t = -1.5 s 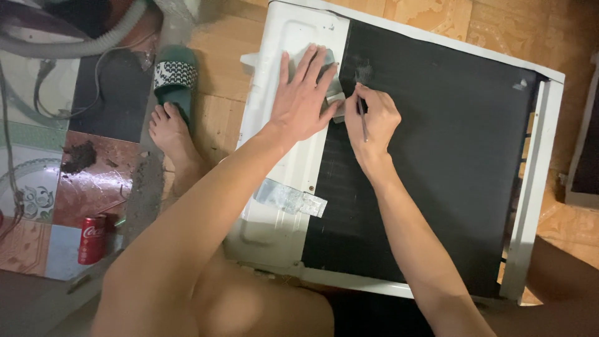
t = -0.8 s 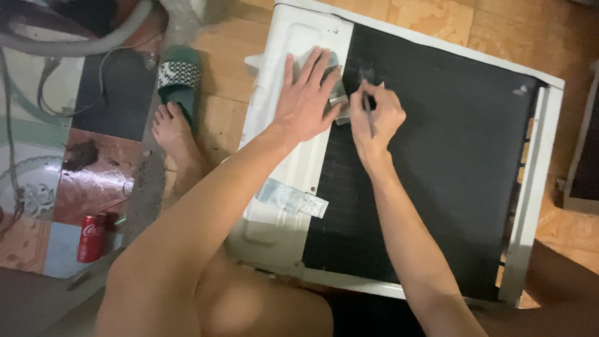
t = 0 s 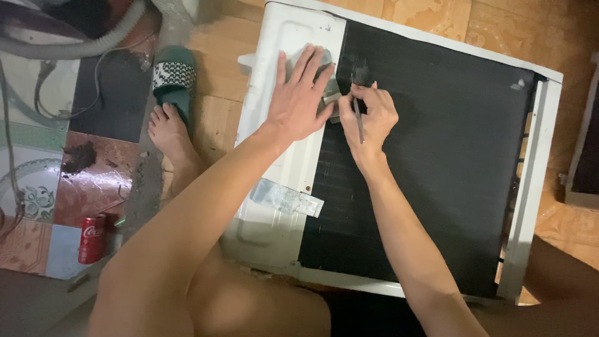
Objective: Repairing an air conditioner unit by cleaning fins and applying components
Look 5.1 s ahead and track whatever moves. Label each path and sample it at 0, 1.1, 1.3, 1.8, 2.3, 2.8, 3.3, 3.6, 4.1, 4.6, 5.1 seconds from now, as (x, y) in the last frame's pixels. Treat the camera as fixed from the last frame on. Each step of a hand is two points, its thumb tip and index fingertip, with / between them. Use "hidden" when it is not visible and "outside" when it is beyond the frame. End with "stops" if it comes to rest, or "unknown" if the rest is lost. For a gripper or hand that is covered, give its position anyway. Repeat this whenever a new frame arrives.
metal tweezers: (358, 112) (360, 105) (353, 119) (322, 144) (334, 145) (344, 141) (510, 248) (495, 266) (429, 224) (434, 223) (431, 213)
left hand: (332, 105)/(328, 66) (333, 104)/(330, 64) (333, 99)/(334, 60) (336, 95)/(367, 53) (343, 107)/(372, 64) (352, 116)/(385, 93) (432, 152)/(434, 118) (460, 259)/(458, 219) (444, 208)/(435, 186) (445, 204)/(438, 180) (450, 206)/(442, 180)
right hand: (352, 95)/(354, 87) (353, 89)/(358, 85) (338, 95)/(344, 87) (317, 136)/(317, 145) (327, 140)/(327, 139) (335, 147)/(336, 137) (482, 246)/(514, 232) (482, 288)/(508, 286) (415, 260)/(448, 245) (424, 255)/(421, 251) (423, 241)/(410, 236)

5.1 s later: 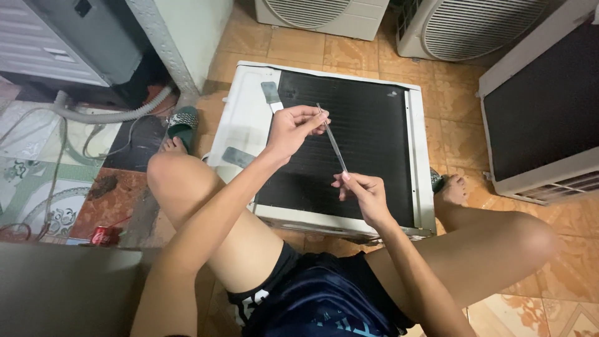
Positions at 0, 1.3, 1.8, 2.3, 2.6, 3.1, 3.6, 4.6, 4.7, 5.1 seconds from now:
metal tweezers: (332, 139) (331, 139) (333, 139) (330, 139) (331, 138) (332, 138) (315, 152) (333, 145) (335, 147) (336, 159)
left hand: (325, 114)/(324, 111) (326, 110)/(324, 105) (329, 113)/(325, 107) (324, 113)/(323, 106) (327, 111)/(326, 101) (327, 114)/(325, 105) (324, 154)/(337, 119) (327, 162)/(354, 130) (328, 164)/(358, 134) (326, 168)/(355, 139)
right hand: (345, 174)/(338, 176) (338, 176)/(338, 173) (341, 175)/(337, 175) (343, 174)/(335, 180) (343, 173)/(335, 176) (341, 173)/(338, 174) (350, 167)/(345, 177) (355, 165)/(355, 179) (356, 165)/(356, 157) (346, 175)/(338, 162)

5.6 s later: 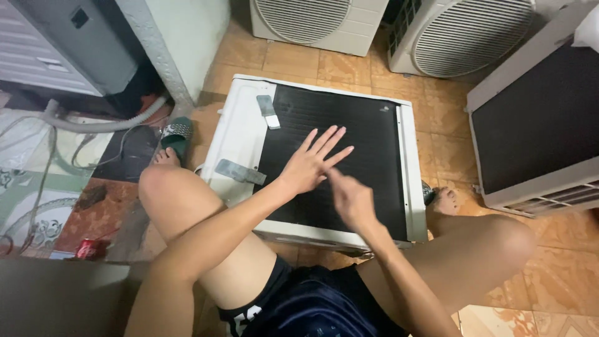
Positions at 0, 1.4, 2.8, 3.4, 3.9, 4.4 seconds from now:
metal tweezers: (328, 169) (357, 151) (365, 146) stops
left hand: (321, 178)/(351, 147) (335, 154)/(353, 123) (340, 163)/(351, 121) (339, 154)/(350, 119) stops
right hand: (335, 184)/(326, 173) (375, 172)/(373, 170) (380, 169)/(378, 165) (375, 169)/(376, 165) stops

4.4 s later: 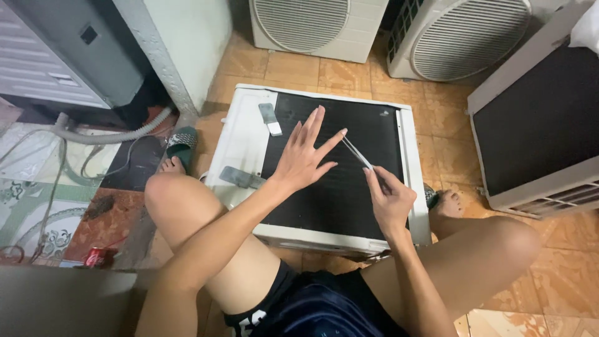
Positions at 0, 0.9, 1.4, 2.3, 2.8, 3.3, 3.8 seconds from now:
metal tweezers: (357, 153) (334, 108) (320, 103) (344, 128) (323, 118) (303, 108) (294, 92)
left hand: (335, 160)/(345, 131) (335, 155)/(332, 117) (338, 159)/(335, 124) (331, 140)/(332, 139) (304, 114)/(315, 114) (313, 119)/(312, 121) (313, 123)/(309, 117)
right hand: (370, 171)/(373, 170) (379, 170)/(402, 153) (368, 171)/(377, 160) (365, 170)/(369, 164) (364, 171)/(368, 164) (365, 170)/(368, 163) (423, 164)/(431, 160)

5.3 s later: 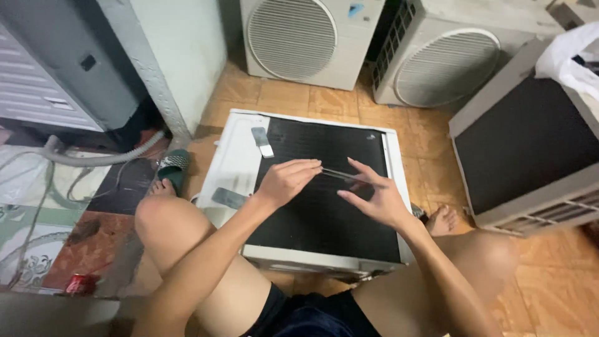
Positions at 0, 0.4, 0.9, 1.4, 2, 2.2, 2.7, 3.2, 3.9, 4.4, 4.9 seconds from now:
metal tweezers: (344, 176) (338, 170) (343, 165) (332, 165) (324, 172) (326, 172) (328, 169) (321, 169) (323, 171) (350, 188) (250, 155)
left hand: (315, 169)/(321, 170) (317, 168)/(317, 167) (317, 168)/(314, 159) (302, 152)/(299, 141) (308, 156)/(301, 143) (307, 155)/(301, 141) (308, 153)/(306, 147) (309, 153)/(305, 151) (312, 150)/(310, 145) (324, 203)/(328, 185) (245, 166)/(245, 160)
right hand: (342, 198)/(348, 161) (366, 176)/(363, 170) (380, 164)/(378, 180) (354, 187)/(354, 186) (346, 196)/(344, 192) (347, 195)/(346, 192) (349, 184)/(350, 183) (345, 193)/(343, 200) (343, 203)/(342, 200) (381, 168)/(379, 170) (355, 198)/(359, 190)

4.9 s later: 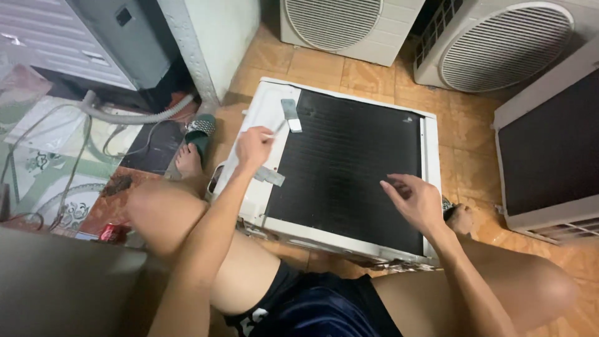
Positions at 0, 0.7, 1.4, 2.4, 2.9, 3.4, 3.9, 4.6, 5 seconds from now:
metal tweezers: (277, 130) (254, 124) stops
wide metal fin comb stack: (265, 174) (268, 170) (265, 168) (16, 18) outside (42, 44) (223, 66) (269, 68) (276, 66)
narrow metal fin comb: (292, 115) (292, 115) (292, 115) (272, 117) (269, 116) (284, 107) (346, 98) (330, 108) (322, 101)
left hand: (272, 141)/(272, 134) (271, 163)/(269, 148) (272, 176)/(273, 166) (220, 86)/(221, 102) (203, 95)/(234, 89) (232, 93)/(230, 98) (279, 97)/(263, 101) (286, 119)/(288, 116) (291, 115)/(293, 111)
right hand: (385, 186)/(391, 178) (380, 194)/(383, 188) (377, 201)/(377, 194) (283, 130)/(296, 127) (292, 137)/(294, 137) (308, 101)/(311, 106) (361, 94)/(359, 98) (333, 129)/(339, 129) (329, 132)/(335, 126)

